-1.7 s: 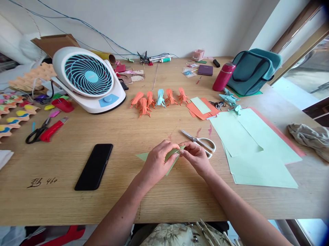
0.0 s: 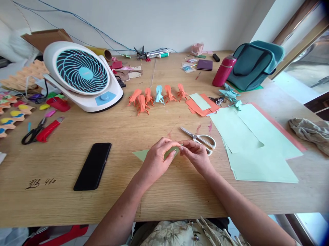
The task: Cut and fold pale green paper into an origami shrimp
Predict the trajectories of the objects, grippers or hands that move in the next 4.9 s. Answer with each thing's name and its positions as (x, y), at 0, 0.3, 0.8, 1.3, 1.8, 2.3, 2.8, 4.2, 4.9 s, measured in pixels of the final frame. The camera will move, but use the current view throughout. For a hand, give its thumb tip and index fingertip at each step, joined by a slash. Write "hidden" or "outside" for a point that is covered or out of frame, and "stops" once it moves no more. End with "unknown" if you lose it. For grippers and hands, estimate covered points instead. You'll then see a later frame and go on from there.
pale green folded paper triangle: (143, 155) (142, 154) (140, 154) (140, 154) (141, 156) (141, 156) (140, 156) (171, 152) (173, 152)
left hand: (173, 151)/(181, 147) (174, 151)/(181, 148) (174, 150)/(179, 149) (173, 150)/(181, 147) (173, 150)/(183, 146) (173, 151)/(180, 148) (174, 151)/(178, 149) (165, 146)/(163, 150) (165, 146)/(161, 151)
right hand: (179, 148)/(177, 147) (179, 148)/(177, 147) (179, 149)/(176, 148) (178, 149)/(176, 148) (178, 150)/(176, 148) (178, 150)/(176, 148) (178, 150)/(176, 149) (190, 138)/(188, 143) (192, 138)/(189, 143)

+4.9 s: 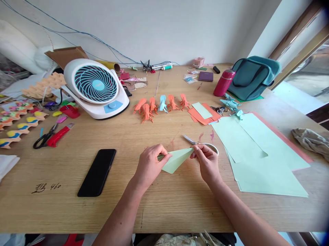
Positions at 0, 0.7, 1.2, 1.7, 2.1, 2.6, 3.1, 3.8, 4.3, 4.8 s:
left hand: (168, 153)/(165, 158) (168, 153)/(164, 158) (168, 153)/(165, 157) (170, 153)/(172, 155) (169, 154)/(169, 159) stops

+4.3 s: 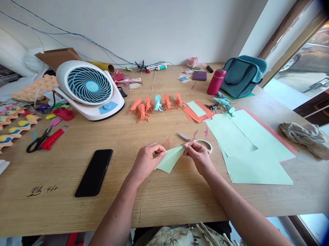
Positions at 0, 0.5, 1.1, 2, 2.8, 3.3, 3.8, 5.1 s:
right hand: (184, 144)/(185, 150) (183, 145)/(184, 151) (183, 146)/(184, 151) (185, 145)/(185, 153) (179, 150)/(181, 154) (184, 147)/(184, 150) stops

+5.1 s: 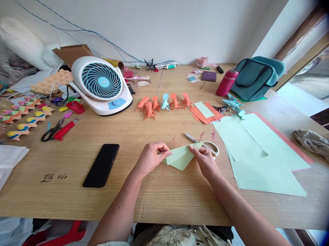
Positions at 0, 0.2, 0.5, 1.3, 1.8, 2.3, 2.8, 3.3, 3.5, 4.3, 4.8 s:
pale green folded paper triangle: (181, 156) (182, 157) (182, 156) (179, 158) (179, 157) (177, 174) (175, 180) (173, 176) stops
left hand: (172, 152)/(169, 156) (172, 152)/(168, 156) (171, 153)/(168, 157) (170, 153)/(166, 157) (170, 153)/(166, 157) (171, 165)/(168, 168) (173, 167)/(170, 169) (167, 171)/(169, 168) (168, 178)/(170, 168) stops
right hand: (189, 147)/(187, 154) (191, 146)/(191, 155) (192, 145)/(193, 150) (194, 144)/(192, 142) (196, 142)/(197, 149) (207, 164)/(202, 162) (183, 173)/(177, 170) stops

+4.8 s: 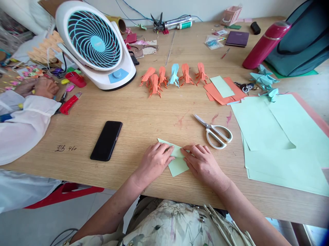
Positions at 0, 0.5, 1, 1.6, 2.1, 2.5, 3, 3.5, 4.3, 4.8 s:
pale green folded paper triangle: (176, 160) (178, 161) (176, 163) (179, 160) (183, 160) (185, 159) (186, 159) (178, 163) (179, 165) (179, 162)
left hand: (172, 158)/(174, 148) (175, 152)/(175, 150) (174, 152)/(175, 151) (176, 153)/(175, 151) (181, 155)/(176, 152) (179, 155)/(175, 152) (180, 155)/(175, 152) (174, 153)/(174, 152) (175, 160)/(184, 159) (167, 160)/(178, 161)
right hand: (186, 157)/(181, 151) (189, 160)/(182, 153) (180, 162)/(176, 151) (189, 166)/(184, 157) (193, 167)/(187, 159) (205, 166)/(196, 158) (209, 164)/(206, 159) (176, 148)/(170, 149) (176, 150)/(170, 151) (178, 148)/(168, 149)

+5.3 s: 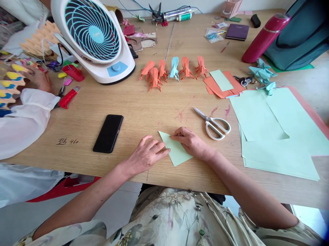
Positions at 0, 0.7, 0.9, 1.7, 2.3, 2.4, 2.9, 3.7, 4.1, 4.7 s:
pale green folded paper triangle: (176, 150) (182, 149) (182, 151) (179, 155) (184, 128) (187, 132) (189, 137) (186, 131) (178, 124) (174, 115)
left hand: (159, 153)/(170, 151) (174, 145)/(174, 132) (175, 149)/(173, 137) (174, 145)/(174, 143) (187, 127)/(184, 128) (190, 129)/(186, 129) (186, 129)/(183, 137) (181, 122)/(170, 133) (171, 116)/(160, 128) (177, 120)/(172, 124)
right hand: (179, 139)/(169, 141) (192, 129)/(182, 125) (192, 129)/(183, 125) (184, 148)/(185, 146) (188, 130)/(191, 135) (190, 128)/(191, 135) (194, 126)/(195, 136) (184, 135)/(185, 138) (186, 136)/(192, 139) (187, 132)/(190, 138)

